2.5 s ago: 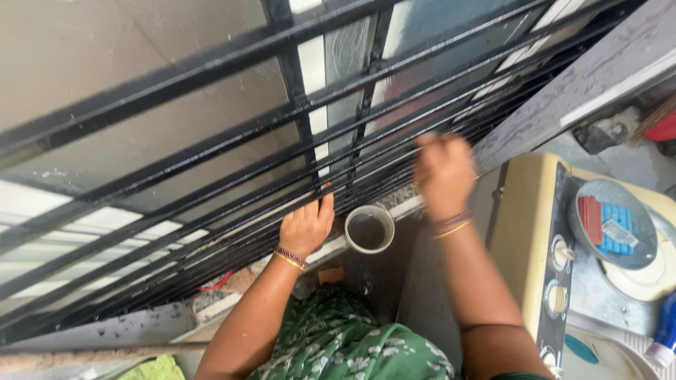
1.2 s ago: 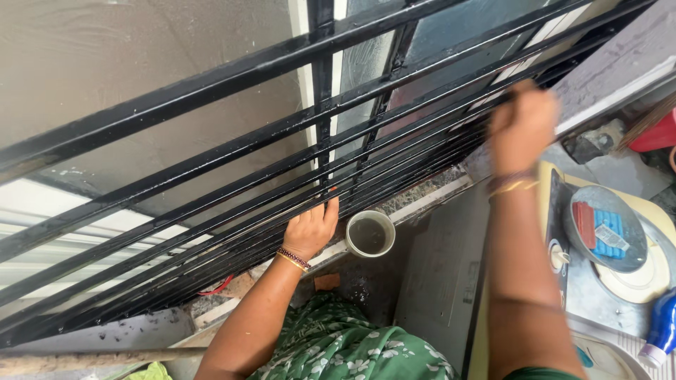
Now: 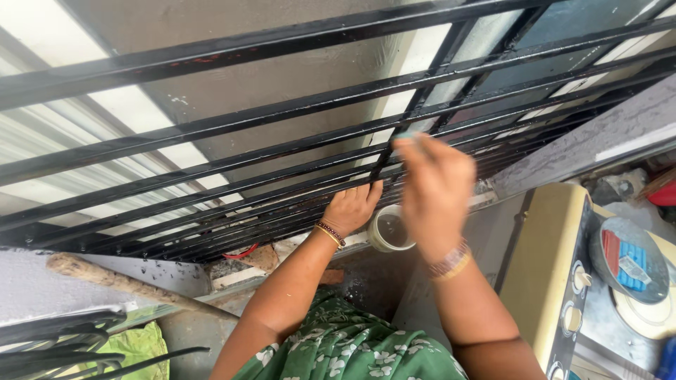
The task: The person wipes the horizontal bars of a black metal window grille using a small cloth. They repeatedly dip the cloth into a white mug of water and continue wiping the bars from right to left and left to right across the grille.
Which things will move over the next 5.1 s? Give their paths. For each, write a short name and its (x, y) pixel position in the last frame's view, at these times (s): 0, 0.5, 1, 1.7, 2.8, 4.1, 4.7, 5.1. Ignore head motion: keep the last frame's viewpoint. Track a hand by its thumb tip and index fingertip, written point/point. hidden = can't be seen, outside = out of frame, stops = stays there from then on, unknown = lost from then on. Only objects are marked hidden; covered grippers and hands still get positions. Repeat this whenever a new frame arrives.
small teal cloth: (405, 137) hidden hidden (454, 132) hidden hidden outside (373, 4)
right hand: (411, 168)/(402, 145) (512, 123)/(507, 99) (661, 94)/(666, 67) (642, 84)/(655, 45) (399, 143)/(395, 113) outside (567, 29)/outside (383, 47)/outside

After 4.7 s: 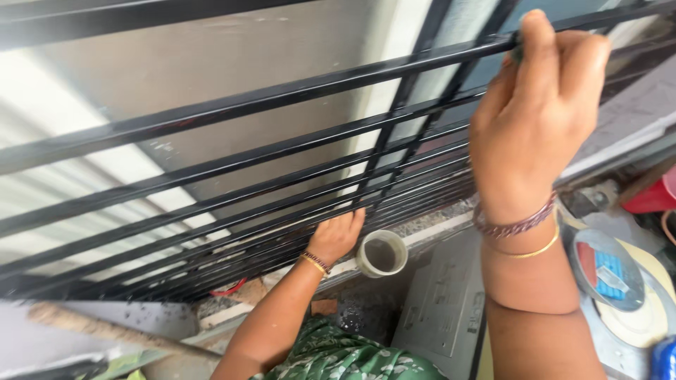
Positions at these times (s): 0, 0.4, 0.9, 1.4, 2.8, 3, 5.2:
small teal cloth: (517, 49) (353, 84) (237, 135) (508, 31) (547, 4) (551, 1) hidden
right hand: (520, 86)/(534, 34) (364, 115)/(361, 55) (260, 167)/(219, 141) (484, 84)/(509, 35) (665, 40)/(673, 22) (569, 51)/(571, 31) unknown

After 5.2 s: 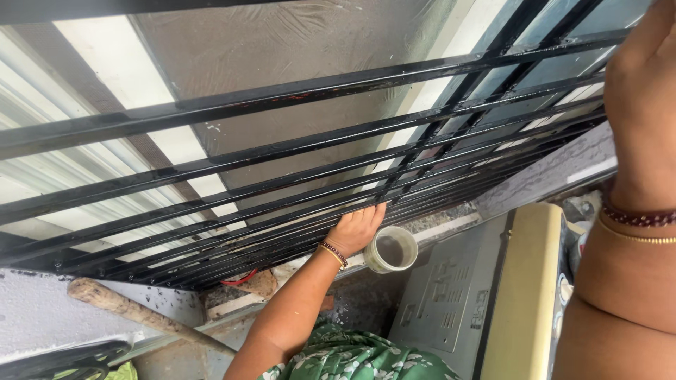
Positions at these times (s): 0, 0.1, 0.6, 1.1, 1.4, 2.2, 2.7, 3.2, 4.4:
small teal cloth: hidden hidden (526, 27) (498, 91) (483, 91) (537, 131) (482, 128) (434, 131) (424, 151)

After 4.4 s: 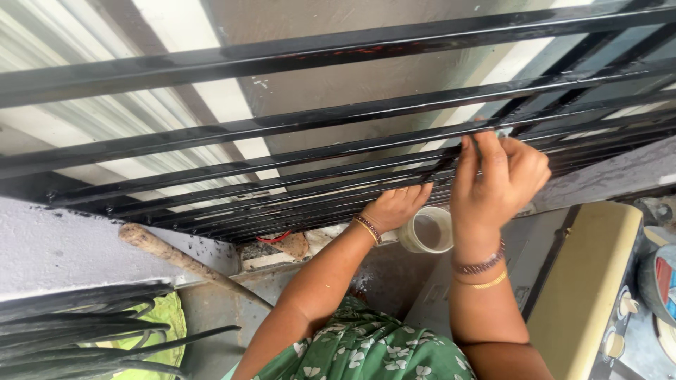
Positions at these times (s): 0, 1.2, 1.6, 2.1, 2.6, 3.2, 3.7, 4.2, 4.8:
small teal cloth: (499, 131) (519, 152) (505, 140) (430, 175) (493, 161) (504, 159) (492, 169) (491, 169) (666, 141)
left hand: (421, 196)/(429, 175) (422, 197)/(432, 177) (420, 196)/(432, 176) (418, 204)/(420, 193) (423, 197)/(433, 175) (424, 194)/(432, 174) (426, 192)/(434, 172) (432, 192)/(440, 172) (435, 194)/(439, 173)
right hand: (465, 137)/(480, 130) (493, 159)/(513, 157) (490, 158)/(496, 142) (423, 195)/(431, 180) (477, 167)/(487, 161) (494, 169)/(503, 155) (504, 182)/(504, 167) (500, 190)/(501, 172) (657, 158)/(670, 143)

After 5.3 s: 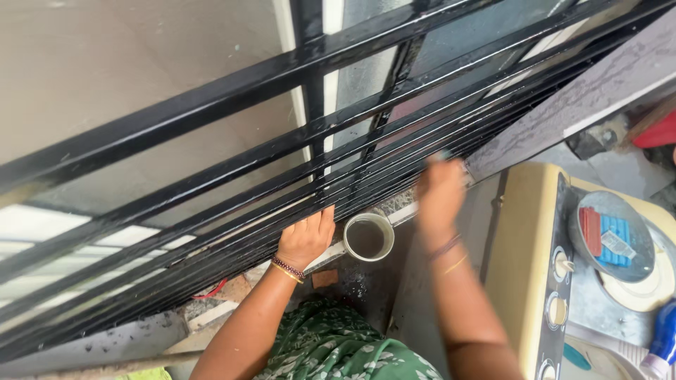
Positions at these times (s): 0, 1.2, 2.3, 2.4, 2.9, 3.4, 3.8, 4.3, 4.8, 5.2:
small teal cloth: (439, 158) (313, 206) (280, 215) (272, 217) (181, 260) (197, 256) (35, 331) (209, 265) (77, 331) (267, 233)
left hand: (330, 213)/(328, 192) (268, 245)/(262, 221) (263, 246)/(262, 221) (264, 246)/(260, 221) (280, 257)/(270, 224) (238, 273)/(225, 248) (237, 269)/(217, 250) (188, 323)/(136, 314) (186, 337)/(121, 347) (221, 301)/(178, 287)
right hand: (434, 166)/(433, 176) (317, 219)/(315, 211) (290, 229)/(278, 223) (288, 229)/(268, 217) (212, 276)/(183, 263) (219, 268)/(183, 259) (77, 346)/(35, 345) (233, 273)/(199, 270) (112, 335)/(70, 326) (283, 234)/(261, 226)

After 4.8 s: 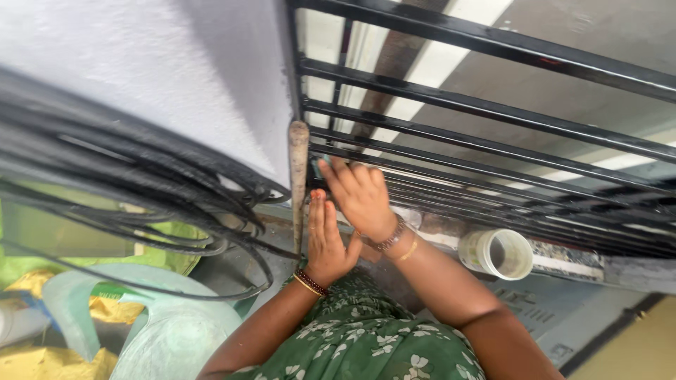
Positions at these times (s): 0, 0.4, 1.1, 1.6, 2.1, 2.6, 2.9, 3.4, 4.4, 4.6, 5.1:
small teal cloth: (320, 166) (502, 200) (573, 207) (672, 234) outside (634, 231) (667, 250) (630, 236) (522, 219) (543, 226) hidden
left hand: (358, 229)/(327, 201) (413, 224)/(408, 190) (489, 228)/(500, 202) (533, 216)/(501, 206) (534, 210)/(524, 198) (514, 206)/(495, 204) (526, 207)/(513, 197) (525, 206)/(507, 206) (517, 200)/(517, 195) (523, 203)/(522, 195) (520, 201)/(516, 194)
right hand: (334, 188)/(324, 159) (509, 211)/(510, 192) (566, 218)/(580, 199) (665, 233)/(668, 234) outside (634, 237)/(634, 245) (665, 250)/(670, 259) (621, 237)/(619, 235) (521, 229)/(529, 219) (534, 238)/(546, 229) (579, 240)/(589, 230)

